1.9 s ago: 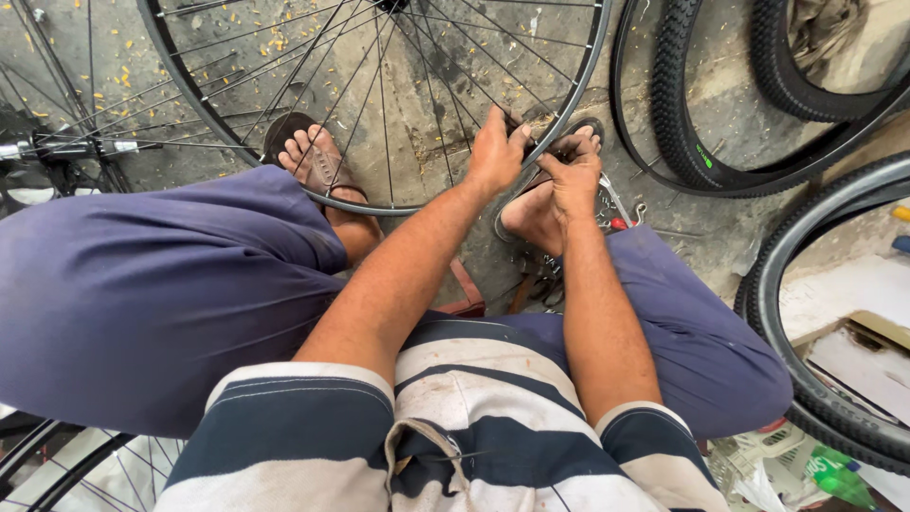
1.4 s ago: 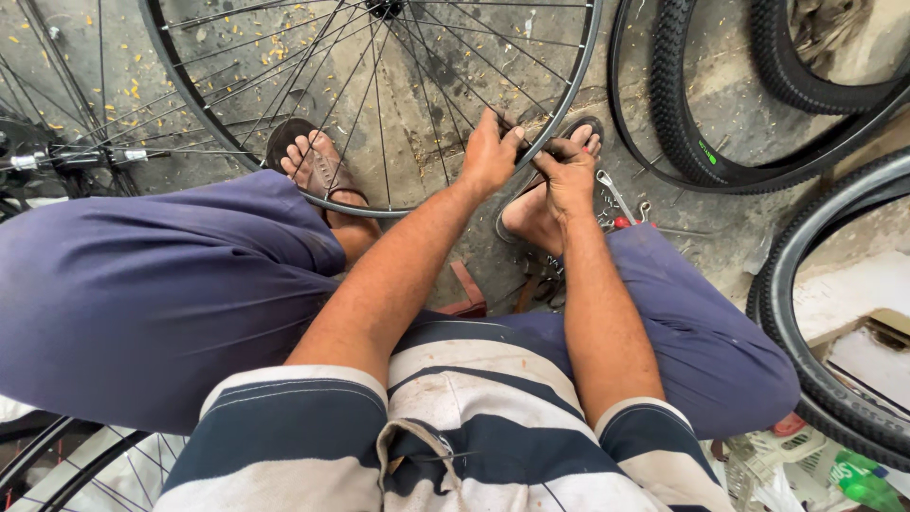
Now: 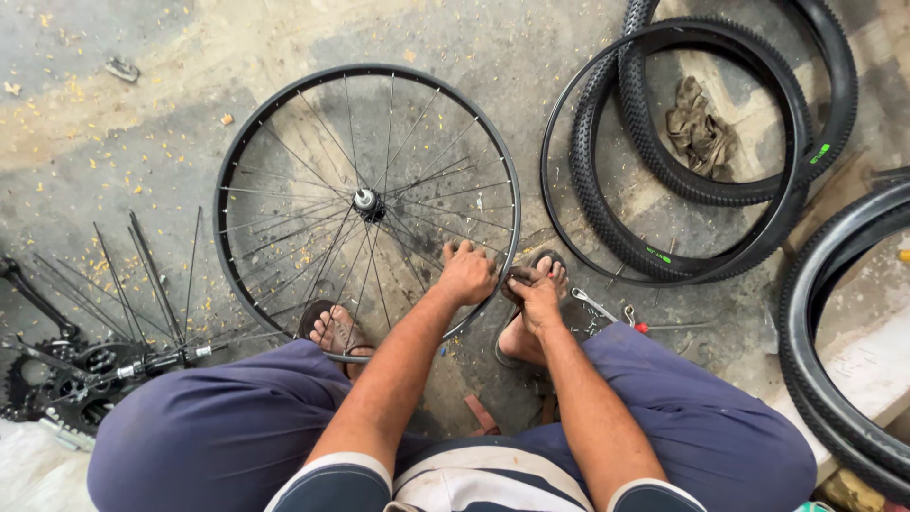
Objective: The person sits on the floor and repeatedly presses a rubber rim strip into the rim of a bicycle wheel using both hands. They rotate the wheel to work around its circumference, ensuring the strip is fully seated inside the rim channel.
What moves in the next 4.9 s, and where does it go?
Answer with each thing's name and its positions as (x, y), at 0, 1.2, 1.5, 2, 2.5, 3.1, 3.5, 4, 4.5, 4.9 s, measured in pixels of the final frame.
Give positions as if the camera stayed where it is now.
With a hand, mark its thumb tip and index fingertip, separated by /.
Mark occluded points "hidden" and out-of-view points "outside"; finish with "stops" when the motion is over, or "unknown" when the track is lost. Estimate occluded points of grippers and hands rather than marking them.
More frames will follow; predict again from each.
black spoked bicycle wheel without tire: (368, 208) (367, 207) (368, 208) (367, 209) (369, 208) (375, 200) (384, 218) (385, 223) (386, 197) (385, 192)
left hand: (492, 276)/(488, 274) (490, 277)/(488, 275) (490, 279)/(488, 275) (489, 277)/(487, 275) (443, 272)/(412, 253) (478, 287)/(464, 285) (491, 288)/(483, 284) (491, 289)/(483, 285) (488, 278)/(476, 274) (494, 275)/(476, 267)
right hand: (506, 272)/(504, 262) (503, 271)/(502, 264) (502, 270)/(501, 264) (501, 270)/(500, 264) (500, 265)/(500, 257) (501, 288)/(499, 280) (496, 303)/(498, 297) (497, 309)/(500, 304) (490, 300)/(495, 289) (486, 287)/(486, 279)

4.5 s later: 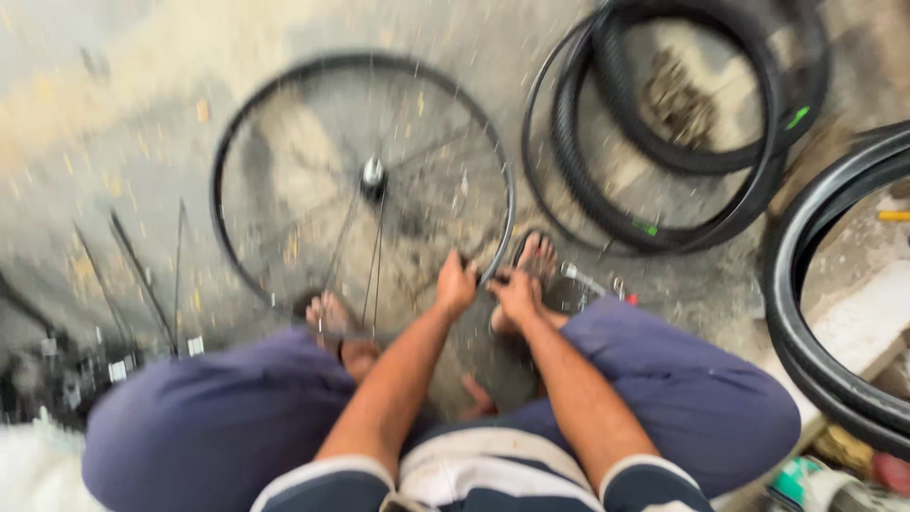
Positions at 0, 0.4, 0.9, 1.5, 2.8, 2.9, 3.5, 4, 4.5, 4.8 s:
left hand: (478, 257)/(466, 255) (483, 255)/(465, 247) (483, 250)/(465, 238) (485, 249)/(464, 236) (482, 261)/(461, 253) (479, 262)/(455, 255) (350, 200)/(347, 190) (351, 194)/(352, 189) (360, 203)/(352, 202) (344, 217)/(346, 196)
right hand: (481, 279)/(486, 269) (476, 266)/(476, 258) (475, 264)/(478, 254) (477, 261)/(478, 252) (489, 268)/(484, 264) (492, 256)/(486, 262) (488, 244)/(493, 254) (487, 246)/(489, 264) (487, 245)/(491, 263) (492, 239)/(507, 247)

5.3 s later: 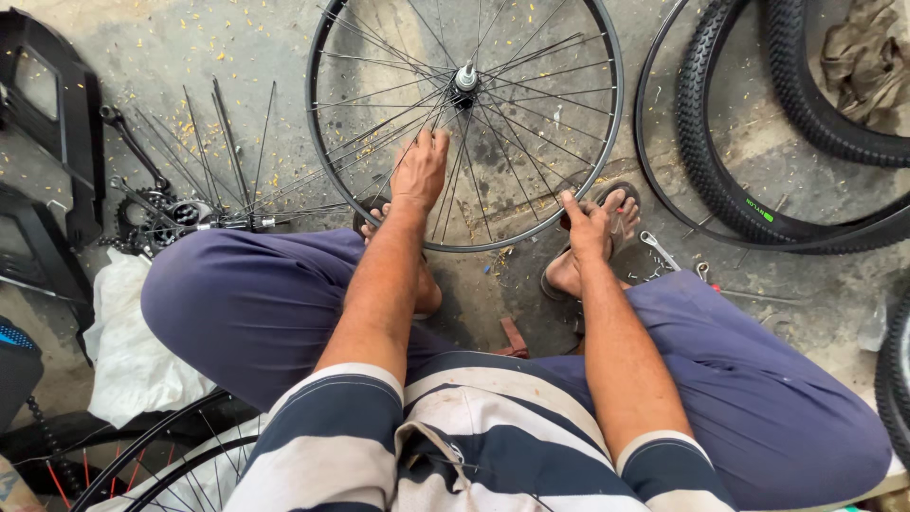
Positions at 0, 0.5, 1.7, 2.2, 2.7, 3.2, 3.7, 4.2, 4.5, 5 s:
black spoked bicycle wheel without tire: (464, 90) (465, 91) (465, 98) (471, 113) (468, 118) (467, 122) (467, 124) (472, 109) (476, 84) (472, 81)
left hand: (434, 152)/(437, 134) (428, 138)/(425, 111) (528, 225)/(514, 218) (551, 214)/(538, 206) (555, 213)/(537, 201) (552, 214)/(540, 205) (552, 216)/(537, 206) (549, 215)/(536, 204) (552, 217)/(534, 199) (547, 207)/(529, 184)
right hand: (565, 188)/(564, 207) (565, 190)/(565, 211) (574, 224)/(569, 208) (582, 239)/(581, 231) (564, 241)/(565, 235) (556, 240)/(563, 233) (551, 235)/(571, 230) (550, 236)/(566, 232) (549, 232)/(563, 222) (539, 219)/(543, 211)

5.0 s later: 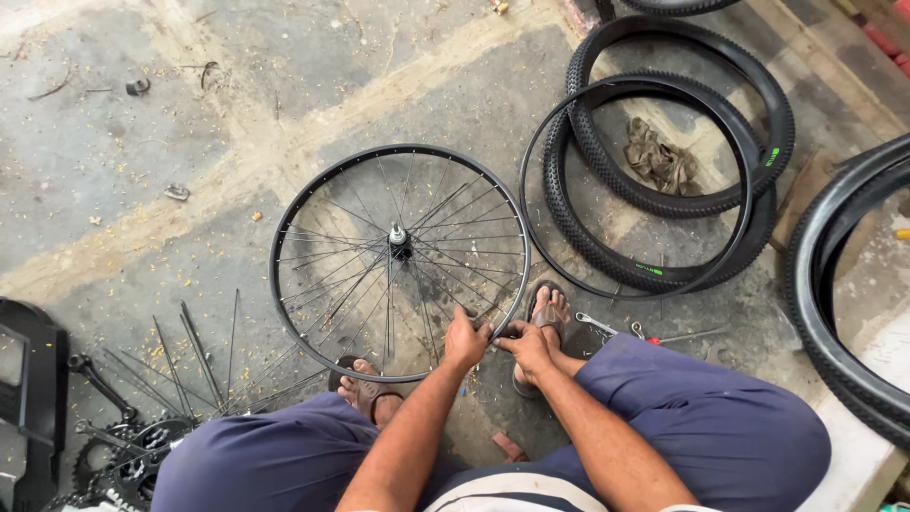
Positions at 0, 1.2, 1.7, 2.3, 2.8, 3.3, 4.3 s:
black spoked bicycle wheel without tire: (400, 247) (399, 248) (398, 251) (396, 252) (396, 257) (396, 258) (407, 279)
left hand: (493, 324)/(471, 310) (482, 330)/(482, 325) (490, 337)/(485, 333) (489, 341)/(484, 336) (491, 344)/(488, 340) (461, 314)/(448, 295) (508, 318)/(496, 315)
right hand: (489, 336)/(490, 328) (486, 337)/(489, 333) (488, 344)/(490, 337) (493, 345)/(488, 335) (505, 349)/(495, 337) (501, 334)/(499, 332) (525, 346)/(521, 343)

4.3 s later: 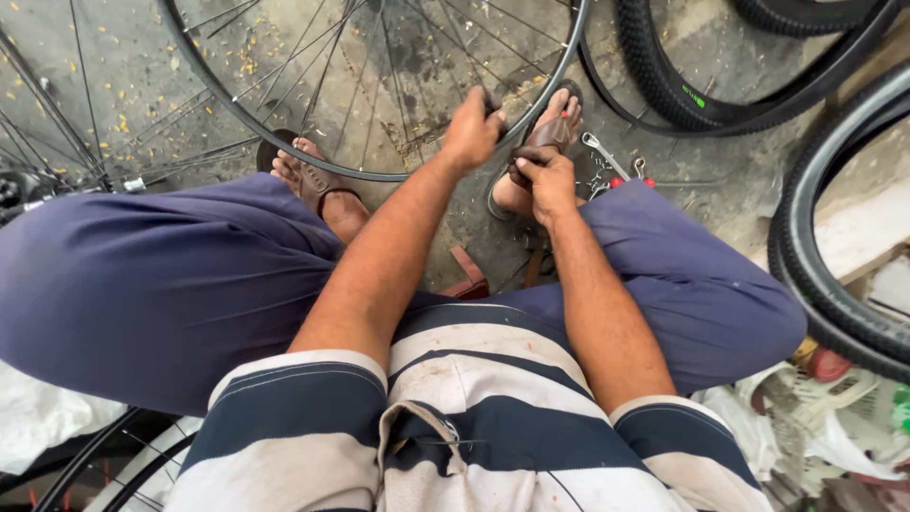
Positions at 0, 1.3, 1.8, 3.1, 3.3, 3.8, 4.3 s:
black spoked bicycle wheel without tire: (378, 11) outside outside outside outside outside outside
right hand: (516, 151)/(513, 146) (501, 135)/(516, 129) (495, 139)/(499, 130) (495, 129)/(502, 123) stops

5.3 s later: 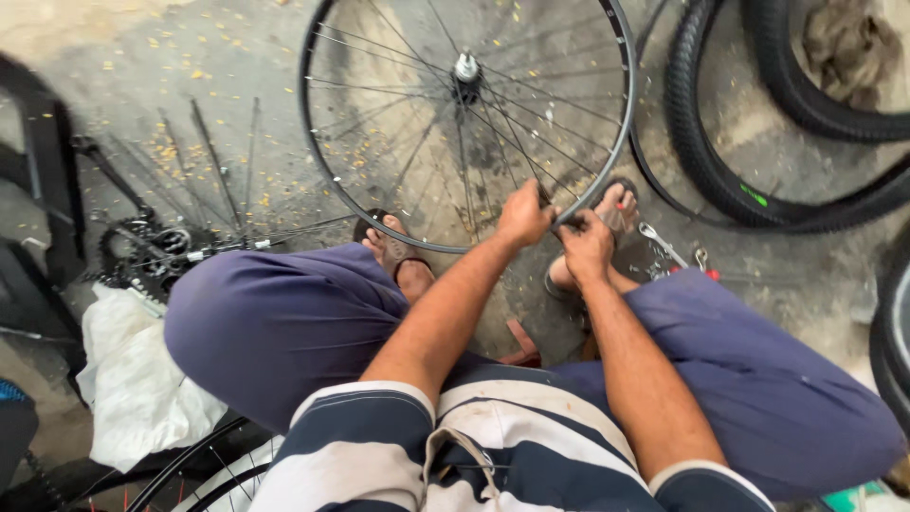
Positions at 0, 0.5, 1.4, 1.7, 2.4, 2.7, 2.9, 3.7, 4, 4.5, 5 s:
black spoked bicycle wheel without tire: (466, 81) (471, 78) (472, 81) (470, 79) (464, 79) (462, 79) (461, 81) (444, 102) (447, 105) stops
left hand: (563, 206)/(541, 193) (505, 144)/(467, 126) (466, 133)/(453, 122) (446, 107)/(445, 107) (466, 128)/(448, 134) (478, 176)/(467, 171) (506, 197)/(489, 190) (560, 196)/(548, 193) (565, 197)/(555, 195) (567, 198)/(563, 201) (570, 202)/(563, 209)
right hand: (556, 222)/(565, 218) (562, 214)/(568, 210) (562, 215)/(570, 208) (560, 207)/(561, 207) (545, 199)/(561, 199) (547, 197)/(566, 189) (549, 197)/(563, 195) (579, 227)/(576, 213) (592, 215)/(598, 216) (596, 209)/(594, 207) (586, 214)/(586, 212)

